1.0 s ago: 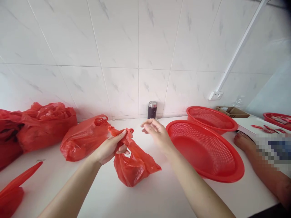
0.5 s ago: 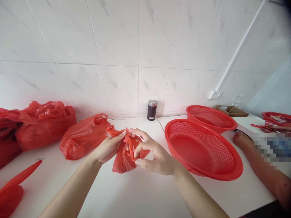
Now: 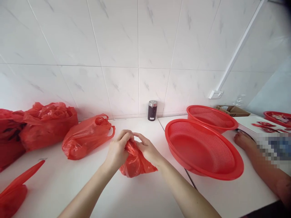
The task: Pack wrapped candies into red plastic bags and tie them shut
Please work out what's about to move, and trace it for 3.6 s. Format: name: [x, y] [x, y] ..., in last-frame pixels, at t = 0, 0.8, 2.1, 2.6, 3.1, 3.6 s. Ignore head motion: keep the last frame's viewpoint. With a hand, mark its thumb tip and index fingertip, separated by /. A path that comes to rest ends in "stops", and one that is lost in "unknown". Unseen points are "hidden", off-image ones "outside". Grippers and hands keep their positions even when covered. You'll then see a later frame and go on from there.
small filled red plastic bag: [135, 161] [132, 166] [135, 163] [137, 169] [137, 167] [142, 167]
left hand: [124, 147]/[131, 143] [103, 163]/[111, 166] [129, 157]/[133, 154] [130, 158]/[130, 167] [127, 155]/[126, 164] [144, 161]/[144, 154]
right hand: [135, 140]/[131, 140] [152, 141]/[154, 141] [148, 143]/[145, 148] [142, 158]/[141, 157] [150, 148]/[148, 150] [154, 147]/[150, 148]

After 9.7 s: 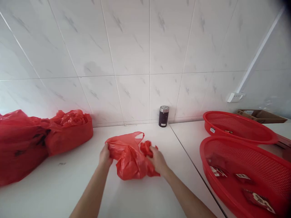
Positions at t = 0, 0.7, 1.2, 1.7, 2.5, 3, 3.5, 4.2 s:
red plastic bag with loop handles: [128, 156] [129, 151] [129, 151] [130, 147] [127, 135] [130, 122] [128, 129] [131, 131]
red bag stuffed with spare bags: [69, 131] [73, 126] [102, 121] [91, 136] stops
crumpled red plastic bag: [149, 156] [161, 144] [161, 144] [163, 146] [161, 146] [161, 147] [160, 147] [162, 144]
left hand: [113, 141]/[114, 141] [86, 134]/[71, 132] [112, 130]/[108, 128] [137, 157]/[134, 147] [120, 137]/[119, 132] [117, 127]/[119, 119] [116, 119]/[108, 111] [137, 144]/[140, 139]
right hand: [148, 154]/[148, 155] [158, 148]/[160, 144] [158, 147]/[160, 143] [161, 146]/[163, 141] [162, 146]/[162, 143] [162, 146]/[162, 143] [161, 147]/[162, 144] [170, 145]/[168, 144]

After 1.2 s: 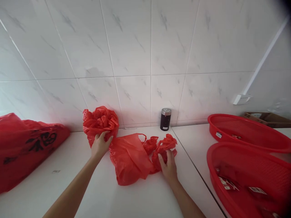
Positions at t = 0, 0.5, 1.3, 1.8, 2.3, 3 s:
red plastic bag with loop handles: [130, 159] [131, 154] [128, 141] [132, 127] [129, 134] [132, 136]
red bag stuffed with spare bags: [101, 125] [87, 144] stops
left hand: [112, 135]/[108, 132] [138, 165]/[135, 154] [120, 143]/[119, 137] [117, 132]/[119, 124] [116, 124]/[108, 115] [139, 151]/[141, 145]
right hand: [161, 155]/[163, 150] [165, 155]/[167, 149] [166, 154]/[166, 150] [165, 154]/[166, 151] [164, 155]/[165, 152] [175, 153]/[173, 151]

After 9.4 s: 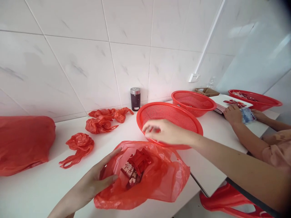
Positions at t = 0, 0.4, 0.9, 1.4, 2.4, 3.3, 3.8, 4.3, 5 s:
red plastic bag with loop handles: [142, 174] [140, 175] [139, 178] [124, 180] [103, 191] [113, 188] [106, 179] [117, 163] [120, 158]
handful of wrapped candies: [135, 168] [135, 168] [134, 174] hidden hidden hidden hidden hidden hidden
small red candy packet: [167, 139] [166, 137] [124, 174] hidden hidden hidden hidden hidden hidden
left hand: [119, 171]/[122, 148] [100, 168]/[105, 154] [97, 174]/[96, 179] [63, 144]/[72, 144] [110, 122]/[116, 132] [98, 148]/[115, 145] [108, 143]/[116, 135] [88, 159]/[93, 167] [109, 141]/[109, 146]
right hand: [149, 139]/[144, 134] [166, 137]/[168, 136] [141, 158]/[138, 151] [179, 122]/[178, 123] [120, 125]/[114, 125] [114, 151]/[106, 144] [124, 131]/[127, 132] [140, 132]/[141, 130] [141, 144]/[144, 144]

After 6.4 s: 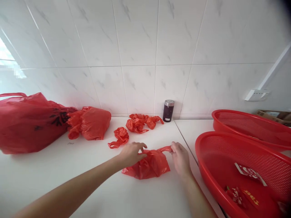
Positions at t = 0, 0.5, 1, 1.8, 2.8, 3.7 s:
red plastic bag with loop handles: [147, 164] [81, 163] [21, 162] hidden hidden hidden
small wadded red plastic bag: [121, 136] [121, 136] [121, 136] [156, 147] [146, 150] [142, 147]
right hand: [173, 143]/[177, 152] [169, 143]/[169, 146] [164, 147]/[164, 149] [171, 142]/[170, 144] [174, 148]/[174, 148] [158, 157]/[155, 137]

